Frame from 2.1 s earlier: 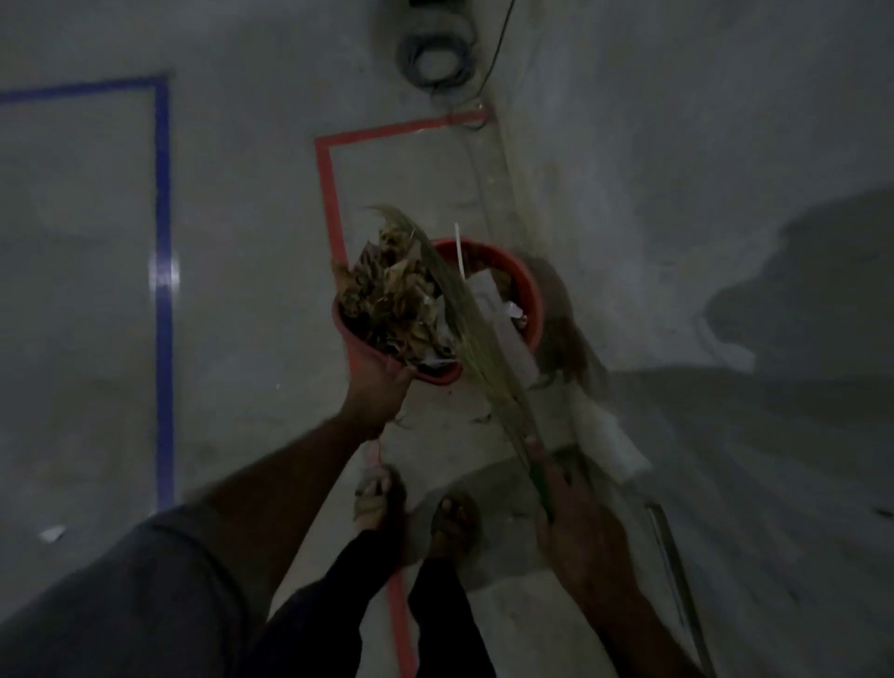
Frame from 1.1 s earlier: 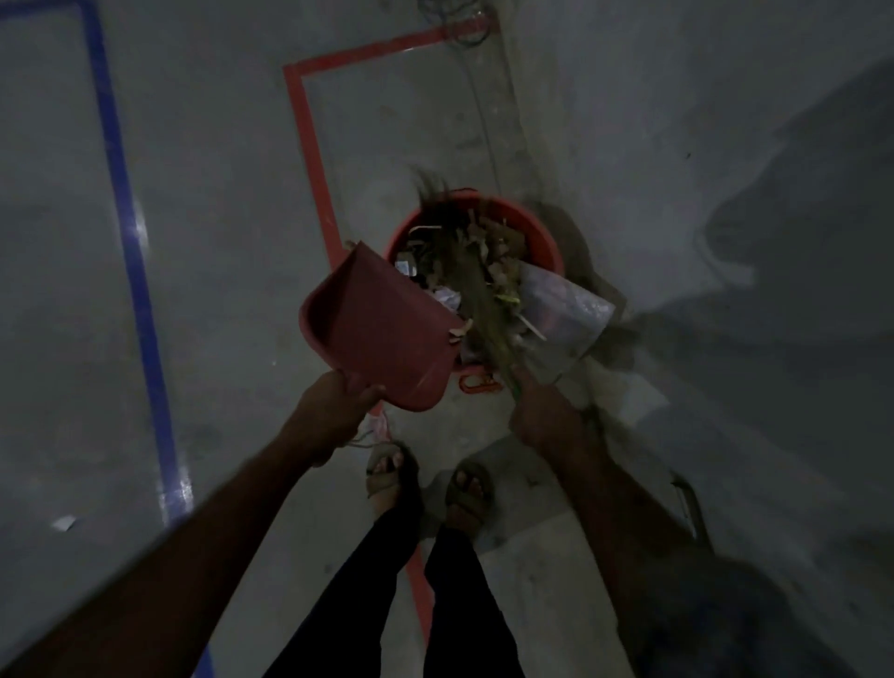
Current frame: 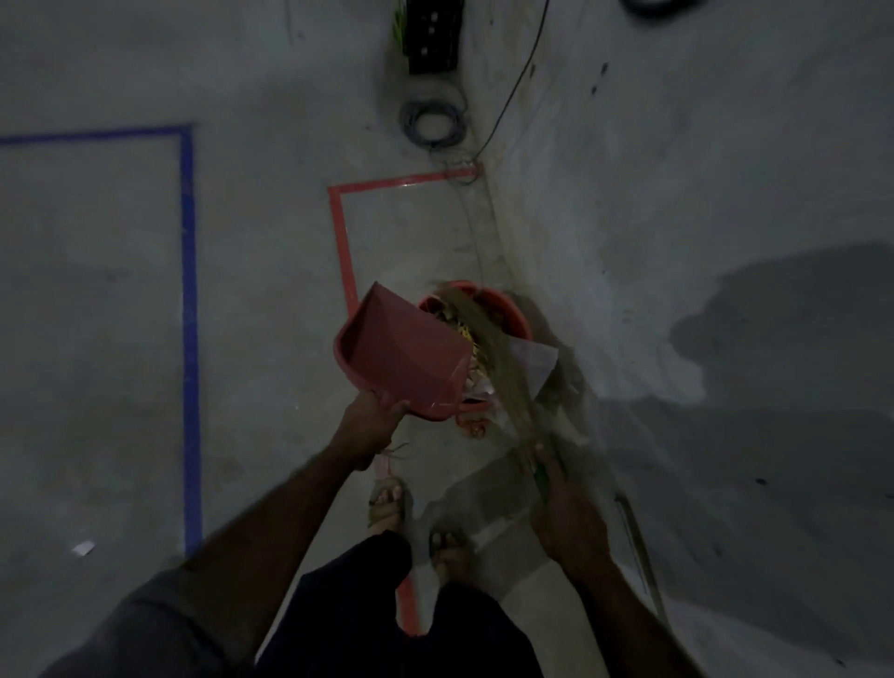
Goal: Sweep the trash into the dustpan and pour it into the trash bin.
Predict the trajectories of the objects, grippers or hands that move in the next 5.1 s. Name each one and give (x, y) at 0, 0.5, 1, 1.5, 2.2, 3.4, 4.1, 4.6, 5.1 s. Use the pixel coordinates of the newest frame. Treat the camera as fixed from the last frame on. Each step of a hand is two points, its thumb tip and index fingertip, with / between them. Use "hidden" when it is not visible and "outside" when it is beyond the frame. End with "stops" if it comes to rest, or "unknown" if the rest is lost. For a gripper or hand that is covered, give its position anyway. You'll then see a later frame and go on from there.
red plastic dustpan: (402, 355) (378, 408) outside outside outside outside outside outside outside
straw broom with green handle: (511, 389) (522, 399) (76, 574) outside outside outside outside outside outside
left hand: (409, 401)/(393, 418) (393, 461)/(385, 487) outside outside outside outside outside outside outside
right hand: (539, 492)/(542, 443) (560, 534)/(569, 478) (317, 652)/(259, 616) outside outside outside outside outside outside

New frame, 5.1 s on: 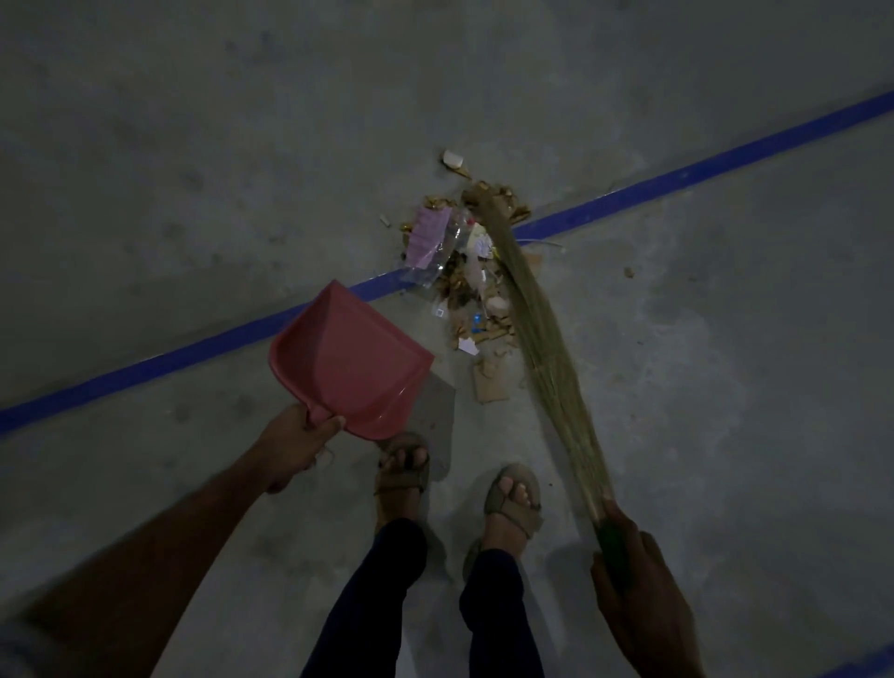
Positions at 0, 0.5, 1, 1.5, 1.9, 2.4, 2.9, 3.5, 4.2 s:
red plastic dustpan: (349, 361) (333, 287) (391, 247) (401, 329) (433, 342) (468, 345) (562, 504) hidden hidden
straw broom with green handle: (559, 384) (516, 274) (509, 261) (545, 378) (540, 362) (568, 421) outside hidden hidden
pile of paper and plastic scraps: (464, 266) (464, 266) (464, 262) (453, 302) (470, 314) (492, 322) (614, 375) hidden hidden
left hand: (341, 417)/(330, 432) (321, 326)/(311, 327) (364, 269)/(350, 271) (373, 357)/(366, 349) (411, 369)/(404, 362) (470, 396)/(463, 395) (579, 672)/outside unknown
right hand: (589, 560)/(608, 501) (534, 388)/(550, 341) (567, 345)/(556, 305) (605, 513)/(599, 446) (592, 467)/(587, 427) (651, 618)/(641, 534) outside unknown

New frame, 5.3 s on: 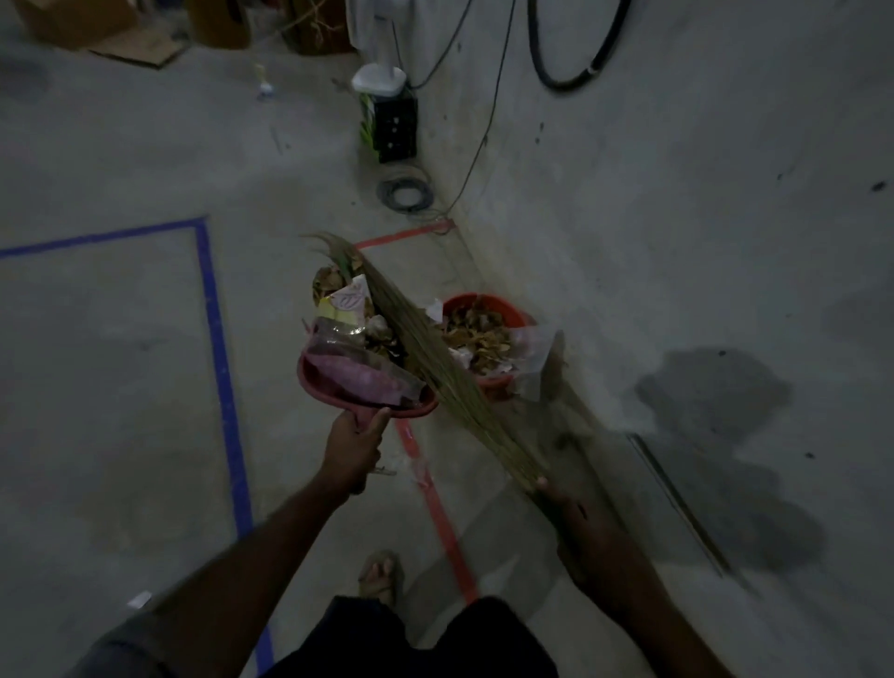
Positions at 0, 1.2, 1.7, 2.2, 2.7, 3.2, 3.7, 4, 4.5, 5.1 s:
red plastic dustpan: (363, 366) (454, 320) (450, 316) (449, 329) (463, 312) (421, 337) (205, 590) outside outside outside
straw broom with green handle: (464, 398) (544, 330) (544, 321) (506, 322) (544, 287) (478, 307) (281, 468) outside outside outside
pile of paper and plastic scraps: (358, 333) (487, 320) outside stops
left hand: (385, 408)/(373, 429) (476, 348)/(467, 347) (454, 332)/(446, 344) (458, 351)/(450, 361) (477, 344)/(474, 356) (457, 369)/(461, 386) (288, 586)/(306, 612) outside outside outside
right hand: (564, 550)/(542, 478) (588, 380)/(576, 366) (577, 372)/(564, 346) (545, 362)/(538, 346) (596, 360)/(588, 325) (562, 374)/(542, 327) (444, 480)/(402, 438) (332, 628)/(250, 617) outside outside

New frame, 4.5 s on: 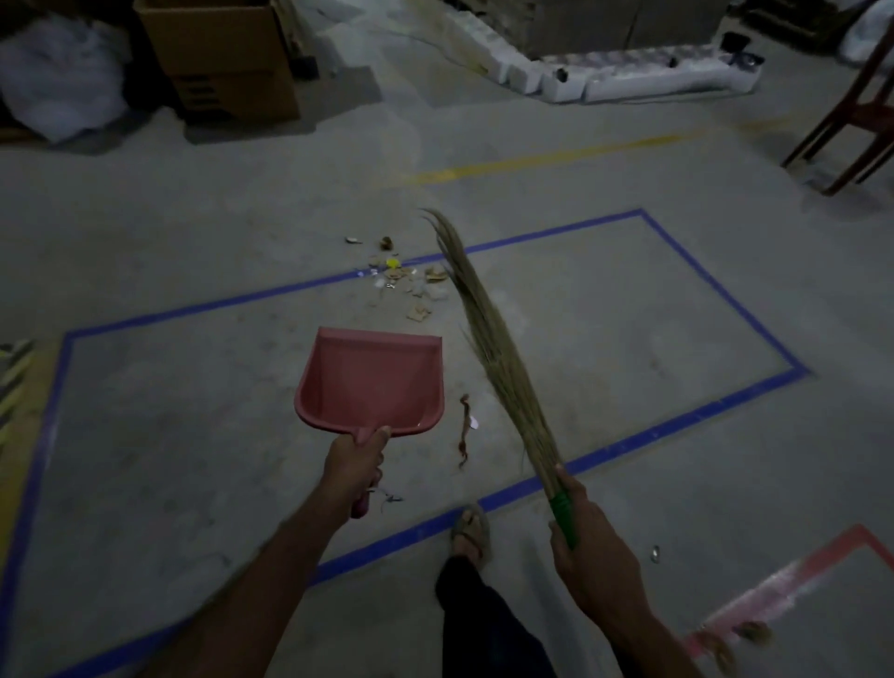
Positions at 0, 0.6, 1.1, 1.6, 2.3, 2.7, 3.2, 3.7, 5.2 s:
red plastic dustpan: (372, 383) (407, 310) (403, 322) (367, 349) (338, 312) (345, 281) (349, 254) (317, 244) (314, 227)
straw broom with green handle: (514, 389) (503, 313) (497, 377) (421, 383) (420, 300) (402, 258) (395, 245) (396, 252) (376, 225)
left hand: (387, 430)/(381, 446) (417, 342)/(413, 350) (403, 352)/(401, 356) (366, 372)/(360, 377) (341, 331)/(337, 335) (349, 299)/(344, 302) (350, 269)/(346, 272) (318, 259)/(312, 259) (311, 239)/(307, 241)
right hand: (553, 525)/(569, 468) (530, 379)/(534, 345) (497, 411)/(507, 398) (407, 404)/(419, 398) (436, 336)/(434, 313) (423, 293)/(417, 273) (417, 275)/(416, 258) (414, 274)/(414, 264) (387, 248)/(386, 238)

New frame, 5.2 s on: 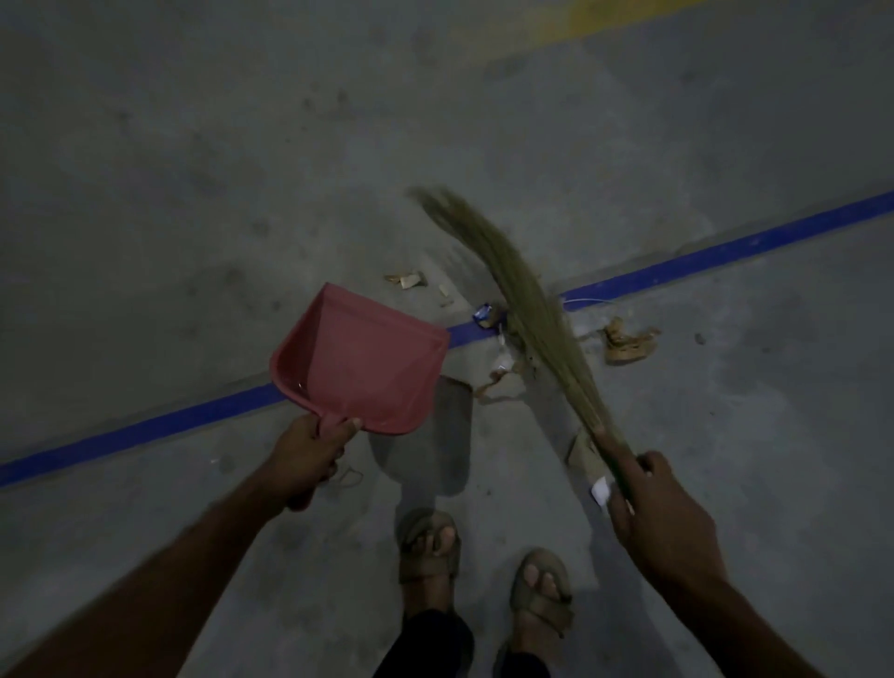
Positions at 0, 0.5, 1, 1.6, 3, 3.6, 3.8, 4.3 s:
red plastic dustpan: (360, 361) (335, 398) (430, 445) (446, 483) (551, 439) (567, 405) (557, 410) (525, 433)
straw broom with green handle: (556, 350) (506, 377) (577, 482) (691, 615) (711, 459) (655, 516) (668, 568) (766, 531)
pile of paper and plastic scraps: (531, 343) (571, 346) stops
left hand: (358, 419)/(347, 434) (331, 454)/(317, 474) (416, 507)/(401, 523) (432, 544)/(417, 562) (524, 501)/(513, 515) (562, 466)/(549, 489) (550, 466)/(538, 490) (502, 492)/(482, 510)
right hand: (611, 485)/(602, 431) (526, 470)/(536, 436) (643, 661)/(648, 592) outside (731, 591)/(751, 543) outside/(726, 647) outside outside/(823, 654)

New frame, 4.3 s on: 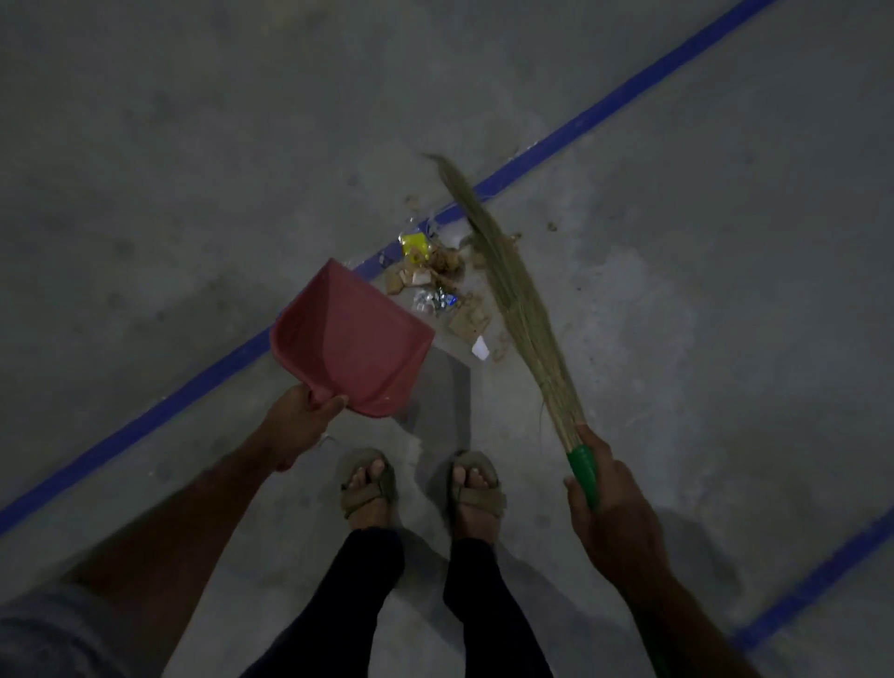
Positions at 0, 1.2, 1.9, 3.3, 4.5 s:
red plastic dustpan: (349, 341) (364, 271) (372, 327) hidden hidden
straw broom with green handle: (538, 350) (460, 296) (506, 378) outside hidden
pile of paper and plastic scraps: (440, 280) (429, 273) (400, 344) (414, 249) outside
left hand: (343, 395)/(327, 413) (333, 292)/(316, 295) (348, 352)/(339, 354) outside unknown
right hand: (565, 484)/(585, 423) (511, 387)/(508, 351) (519, 514)/(530, 452) unknown

